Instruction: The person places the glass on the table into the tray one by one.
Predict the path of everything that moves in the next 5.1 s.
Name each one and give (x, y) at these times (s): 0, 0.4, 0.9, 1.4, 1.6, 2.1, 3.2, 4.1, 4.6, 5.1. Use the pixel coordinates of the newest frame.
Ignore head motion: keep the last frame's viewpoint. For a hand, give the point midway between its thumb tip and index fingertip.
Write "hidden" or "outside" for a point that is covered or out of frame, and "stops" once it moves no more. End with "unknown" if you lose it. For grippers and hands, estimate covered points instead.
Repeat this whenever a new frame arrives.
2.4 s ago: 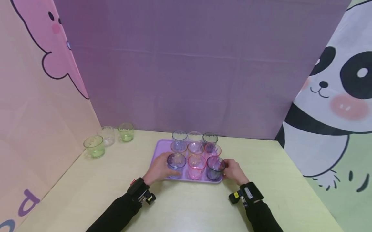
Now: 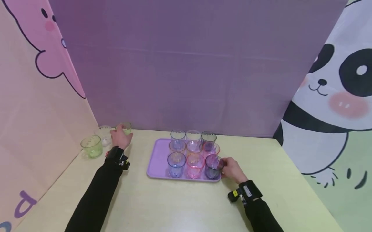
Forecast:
small green glass: (125, 131) (125, 131) (134, 132) (153, 135) (158, 136) (163, 138) stops
left hand: (129, 130) (130, 135) (137, 131) (156, 130) (161, 131) (166, 134) (166, 135) (159, 136) (147, 131) (126, 130)

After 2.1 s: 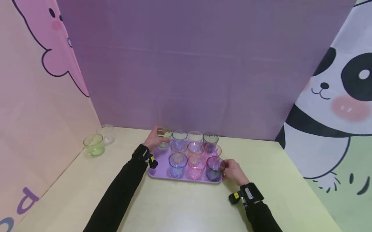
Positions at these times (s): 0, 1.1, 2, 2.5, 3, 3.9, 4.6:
clear glass: (106, 134) (106, 134) (106, 134) (106, 134) (106, 134) hidden (118, 131)
left hand: (167, 134) (168, 135) (161, 136) (149, 131) (128, 129) (107, 128) (119, 127)

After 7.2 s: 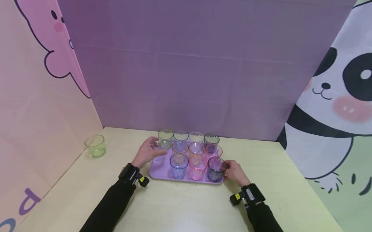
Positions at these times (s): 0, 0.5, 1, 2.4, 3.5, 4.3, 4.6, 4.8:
green glass cup with handle: (96, 146) (96, 146) (96, 146) (96, 146) (96, 146) (96, 144) (101, 144) (107, 144)
left hand: (164, 145) (165, 148) (165, 148) (160, 144) (110, 132) (96, 140) (101, 140) (108, 139)

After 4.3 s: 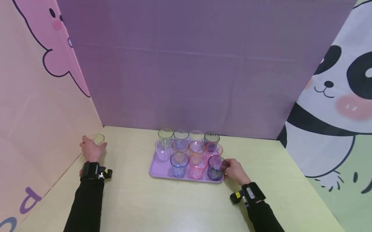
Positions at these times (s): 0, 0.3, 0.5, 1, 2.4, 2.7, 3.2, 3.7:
green glass cup with handle: (96, 144) (101, 143) (106, 143) (117, 140) (147, 153) (153, 159) (157, 163) (159, 163)
left hand: (96, 139) (101, 139) (108, 138) (121, 132) (155, 150) (159, 156) (160, 163) (162, 163)

